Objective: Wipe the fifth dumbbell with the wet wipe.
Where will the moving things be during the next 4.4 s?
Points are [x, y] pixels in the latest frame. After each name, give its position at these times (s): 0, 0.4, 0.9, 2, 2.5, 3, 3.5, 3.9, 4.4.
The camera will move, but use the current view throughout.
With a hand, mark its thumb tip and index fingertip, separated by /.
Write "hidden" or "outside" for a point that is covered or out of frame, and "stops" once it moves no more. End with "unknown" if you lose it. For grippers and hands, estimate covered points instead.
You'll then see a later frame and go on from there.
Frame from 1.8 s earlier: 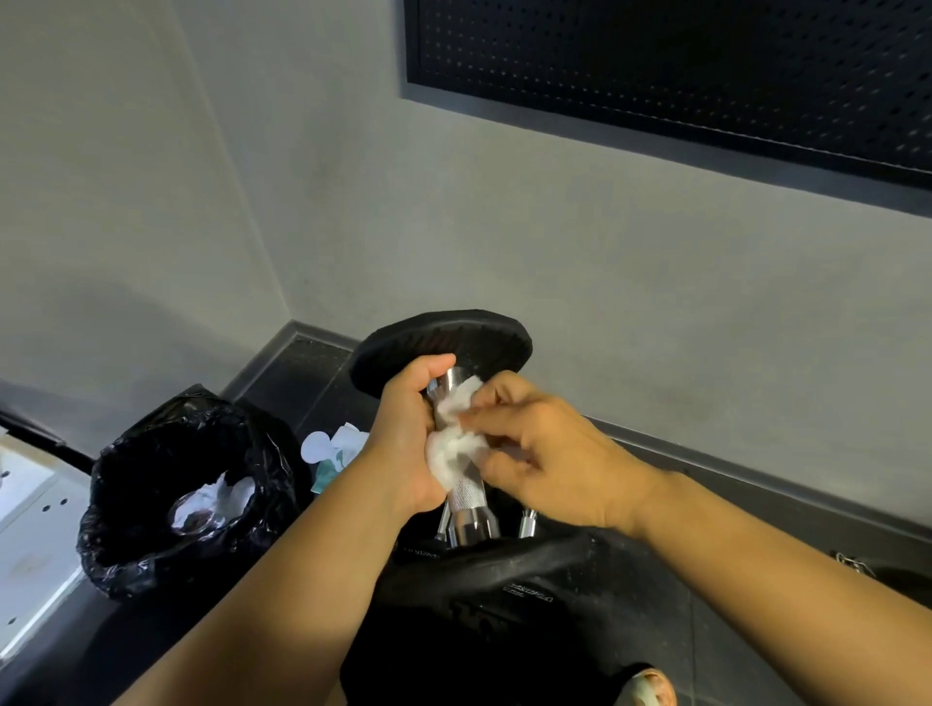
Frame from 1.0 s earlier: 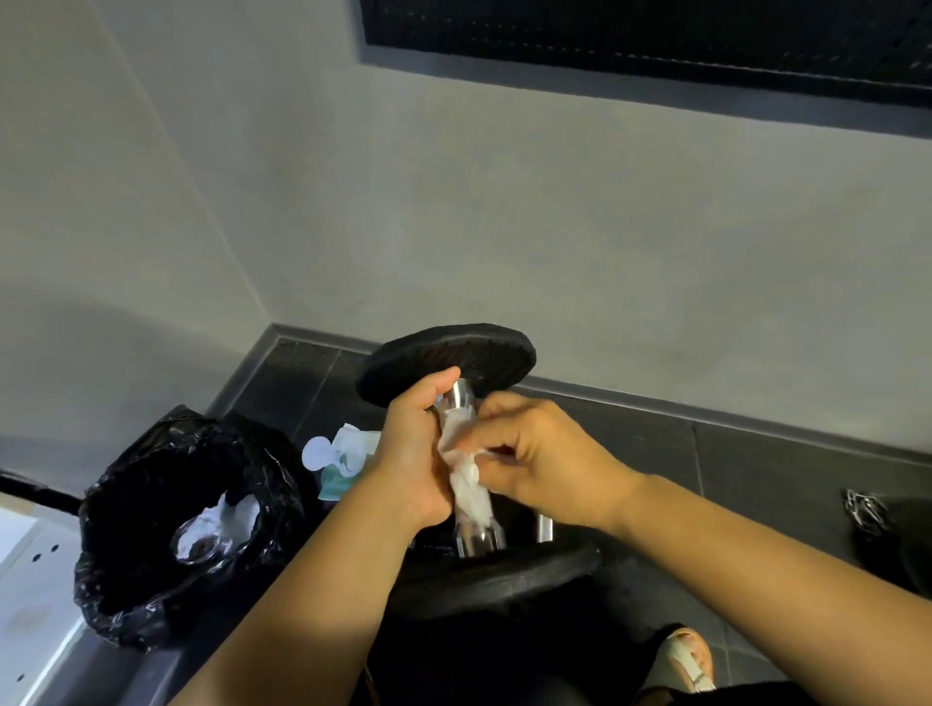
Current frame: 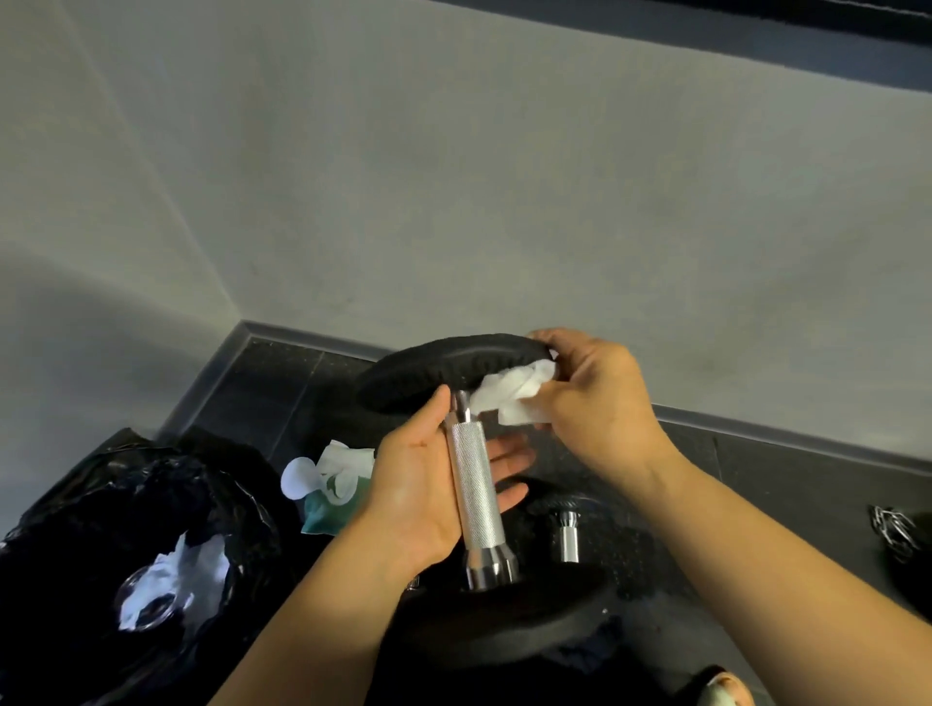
black dumbbell with chrome handle: [475, 489] [475, 481] [447, 483] [451, 476] [466, 476] [453, 467] [443, 450] [445, 464] [439, 468]
white wet wipe: [513, 390] [483, 397] [443, 530] [507, 376] [490, 398] [467, 521] [501, 449] [482, 530] [496, 479]
left hand: [445, 391]/[497, 411] [455, 394]/[494, 417] [420, 399]/[467, 428] [413, 393]/[487, 423] [426, 391]/[489, 416] [415, 387]/[475, 409] [419, 373]/[457, 394] [460, 380]/[446, 404] [457, 378]/[433, 424]
right hand: [525, 389]/[513, 357] [503, 382]/[505, 360] [452, 537]/[454, 543] [484, 369]/[496, 348] [489, 386]/[494, 373] [457, 524]/[468, 529] [492, 421]/[500, 421] [464, 539]/[488, 539] [483, 474]/[500, 484]

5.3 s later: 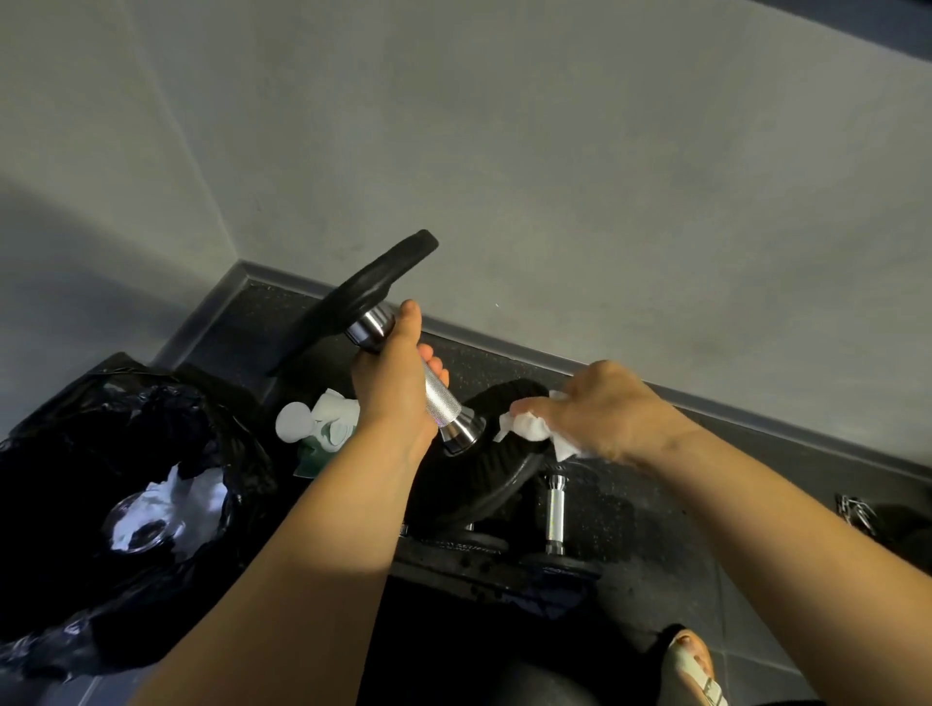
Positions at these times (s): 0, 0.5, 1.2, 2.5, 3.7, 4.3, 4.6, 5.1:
black dumbbell with chrome handle: [422, 386] [430, 395] [428, 378] [426, 387] [384, 374] [357, 358] [346, 361] [350, 362]
white wet wipe: [534, 426] [485, 427] [576, 415] [478, 383] [500, 297] [478, 417] [467, 428] [475, 328]
left hand: [420, 301]/[423, 328] [437, 299]/[421, 337] [436, 304]/[426, 321] [425, 289]/[417, 334] [335, 309]/[351, 356] [305, 301]/[330, 345] [291, 294]/[316, 349] [302, 306]/[322, 347]
right hand: [510, 406]/[548, 432] [478, 419]/[487, 424] [515, 389]/[530, 411] [487, 391]/[480, 387] [512, 333]/[487, 344] [460, 444]/[447, 446] [451, 460]/[434, 466] [472, 330]/[459, 336]

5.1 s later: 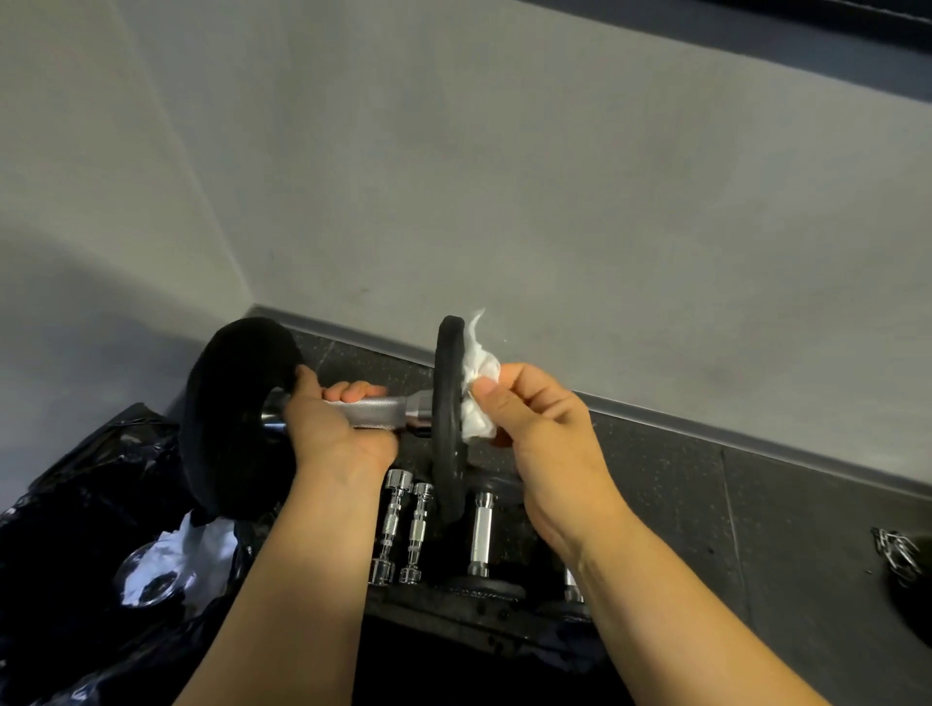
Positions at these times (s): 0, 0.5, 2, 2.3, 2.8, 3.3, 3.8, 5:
black dumbbell with chrome handle: [357, 412] [368, 416] [364, 414] [366, 415] [387, 416] [398, 423] [461, 450] [496, 461]
white wet wipe: [478, 381] [486, 366] [473, 488] [467, 419] [509, 380] [549, 430] [459, 354] [517, 383]
left hand: [311, 358]/[329, 400] [330, 367]/[345, 402] [323, 366]/[338, 397] [327, 369]/[339, 402] [351, 363]/[362, 398] [385, 366]/[371, 398] [455, 395]/[448, 406] [525, 430]/[519, 421]
right hand: [475, 382]/[462, 390] [477, 374]/[465, 380] [492, 475]/[479, 494] [472, 394]/[461, 417] [516, 371]/[505, 393] [562, 396]/[553, 413] [479, 347]/[489, 344] [540, 359]/[527, 334]

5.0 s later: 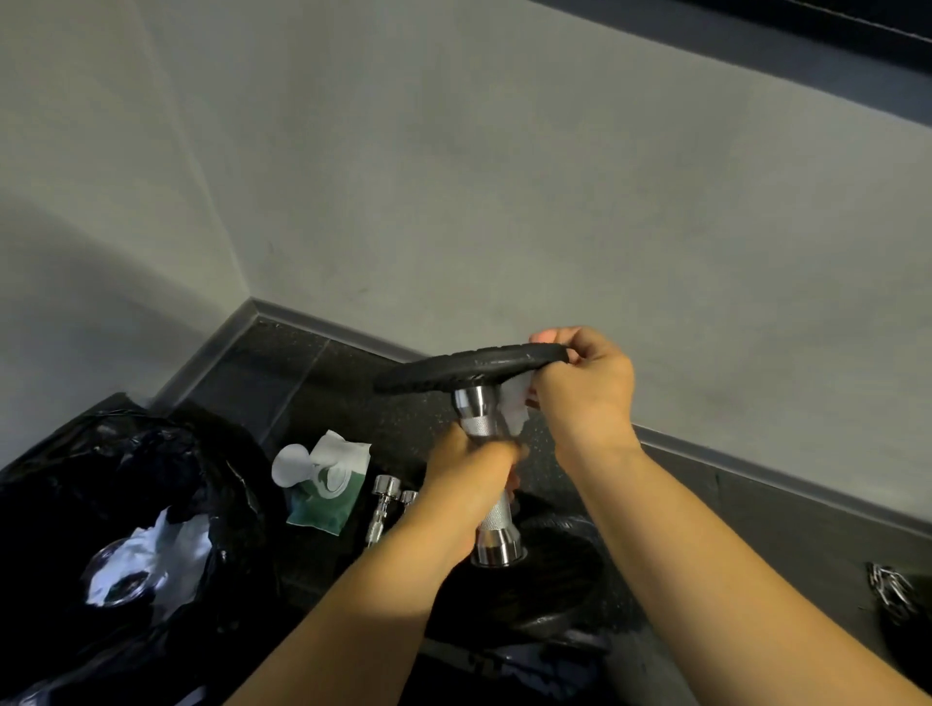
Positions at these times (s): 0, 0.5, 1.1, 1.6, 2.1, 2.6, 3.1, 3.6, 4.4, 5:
black dumbbell with chrome handle: [488, 480] [488, 479] [500, 477] [489, 488] [505, 478] [488, 479] [478, 484] [465, 486] [469, 492] [442, 475]
white wet wipe: [515, 399] [517, 391] [519, 403] [512, 402] [535, 398] [537, 394] [565, 391] [518, 384] [504, 366] [580, 409]
left hand: [521, 449]/[515, 439] [515, 454]/[495, 447] [534, 444]/[524, 426] [541, 458]/[509, 451] [552, 455]/[538, 437] [519, 416]/[512, 439] [506, 415]/[505, 440] [495, 434]/[471, 432] [507, 456]/[488, 431] [480, 429]/[452, 409]
right hand: [541, 375]/[528, 348] [525, 396]/[512, 373] [545, 379]/[529, 340] [514, 409]/[495, 379] [557, 378]/[548, 352] [566, 385]/[569, 366] [568, 360]/[551, 392] [516, 383]/[500, 363] [437, 353]/[447, 360] [549, 377]/[550, 394]

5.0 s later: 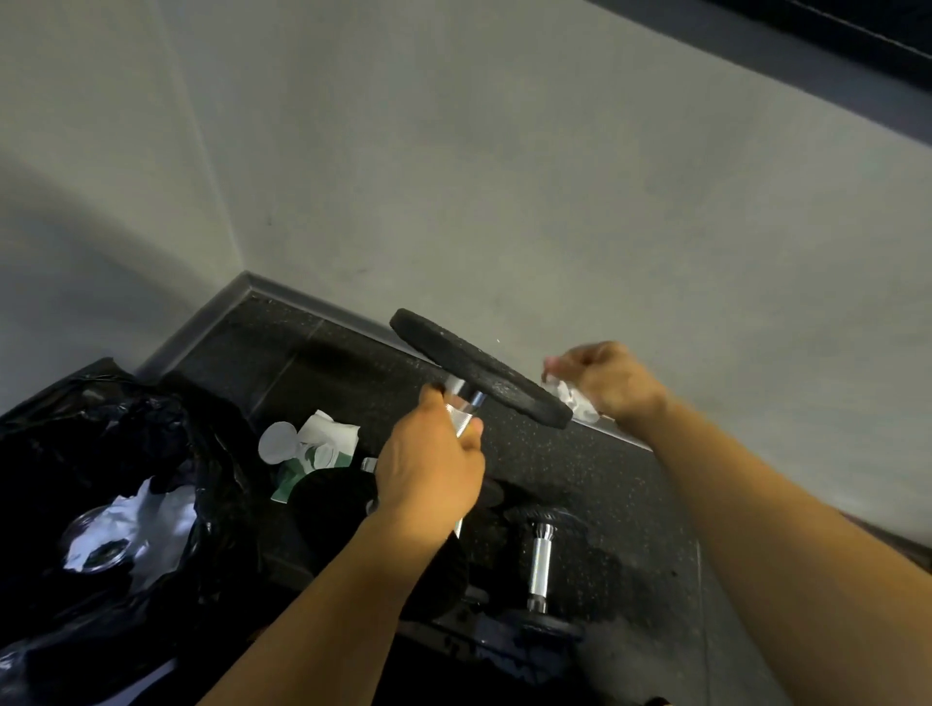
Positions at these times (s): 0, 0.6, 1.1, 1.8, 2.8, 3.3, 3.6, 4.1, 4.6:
black dumbbell with chrome handle: [437, 459] [431, 462] [444, 465] [448, 468] [445, 470] [448, 466] [450, 472] [455, 469] [442, 463]
white wet wipe: [575, 402] [561, 398] [544, 381] [513, 372] [501, 350] [586, 426] [520, 433] [504, 344] [563, 395]
left hand: [477, 415]/[450, 393] [476, 410]/[456, 398] [489, 420]/[476, 412] [496, 430]/[495, 429] [491, 437]/[492, 451] [496, 439]/[497, 451] [509, 448]/[501, 463] [496, 444]/[496, 451] [482, 427]/[486, 434]
right hand: [548, 369]/[546, 386] [520, 357]/[501, 368] [531, 363]/[547, 383] [496, 345]/[523, 370] [479, 312]/[495, 338] [557, 383]/[575, 408] [464, 358]/[488, 377] [495, 305]/[510, 335] [542, 390]/[529, 406]

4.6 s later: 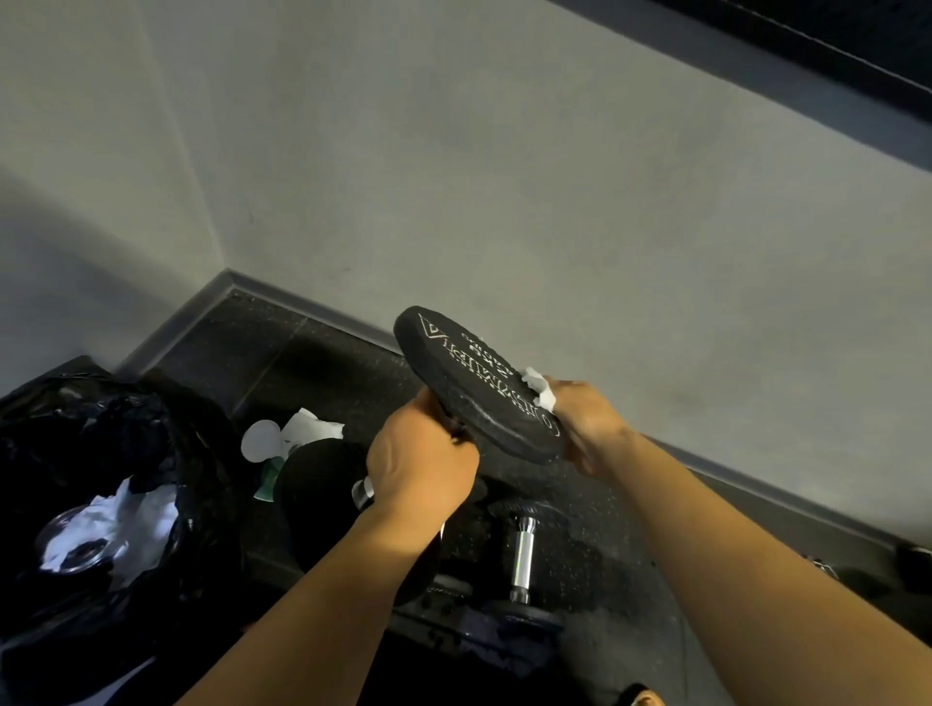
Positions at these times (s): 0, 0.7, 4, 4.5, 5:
black dumbbell with chrome handle: [422, 454] [397, 451] [618, 588] [609, 591] [620, 588]
white wet wipe: [540, 389] [507, 383] [623, 579] [608, 584] [620, 573]
left hand: [462, 419]/[464, 425] [428, 406]/[426, 404] [615, 559]/[625, 568] [610, 562]/[606, 574] [612, 535]/[612, 543]
right hand: [520, 384]/[508, 399] [546, 368]/[488, 423] [621, 561]/[610, 563] [610, 569]/[599, 573] [643, 570]/[622, 572]

